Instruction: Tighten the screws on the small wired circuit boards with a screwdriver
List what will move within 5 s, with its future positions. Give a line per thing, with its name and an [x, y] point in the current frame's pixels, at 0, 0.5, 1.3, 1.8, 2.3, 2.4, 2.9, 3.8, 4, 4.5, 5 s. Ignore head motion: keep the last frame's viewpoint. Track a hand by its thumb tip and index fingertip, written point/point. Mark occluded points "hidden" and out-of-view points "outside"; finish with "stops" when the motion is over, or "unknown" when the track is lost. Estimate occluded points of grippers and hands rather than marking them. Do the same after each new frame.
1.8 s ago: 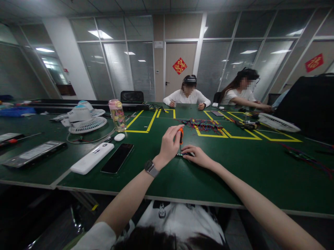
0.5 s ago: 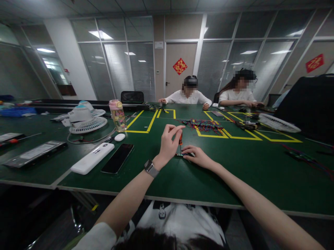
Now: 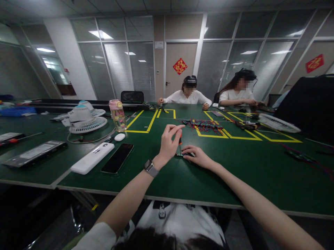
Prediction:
left hand: [181, 131]/[185, 126] [180, 131]/[183, 123] [181, 133]/[184, 122] [180, 132]/[181, 122] [176, 130]/[175, 122] [176, 130]/[177, 121] [178, 131]/[179, 121] [180, 132]/[180, 121] [181, 133]/[181, 125] [179, 133]/[179, 121] [177, 131]/[174, 123]

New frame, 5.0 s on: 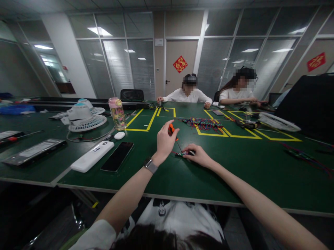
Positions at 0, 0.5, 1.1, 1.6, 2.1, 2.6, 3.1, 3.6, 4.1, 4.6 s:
orange and black screwdriver: [175, 137] [174, 134] [167, 129] [177, 148] [178, 149] [178, 147] [179, 147] [178, 144] [176, 142] [176, 141]
small wired circuit board: [182, 153] [182, 155] [182, 154] [183, 153] [183, 154] [184, 153] [184, 153] [183, 152] [183, 152] [220, 151]
left hand: [177, 130]/[174, 121] [175, 127]/[172, 119] [173, 125]/[173, 121] [181, 156]/[179, 151] [180, 156]/[179, 151] [180, 151]/[179, 149] [180, 149]/[180, 148] [180, 150]/[178, 148] [178, 144]/[177, 144] [179, 143]/[179, 143]
right hand: [183, 156]/[182, 153] [183, 152]/[183, 151] [185, 150]/[184, 151] [185, 151]/[182, 152] [183, 156]/[179, 150] [184, 157]/[180, 148] [185, 159]/[182, 145] [182, 156]/[181, 151] [183, 154]/[181, 152] [220, 153]/[219, 152]

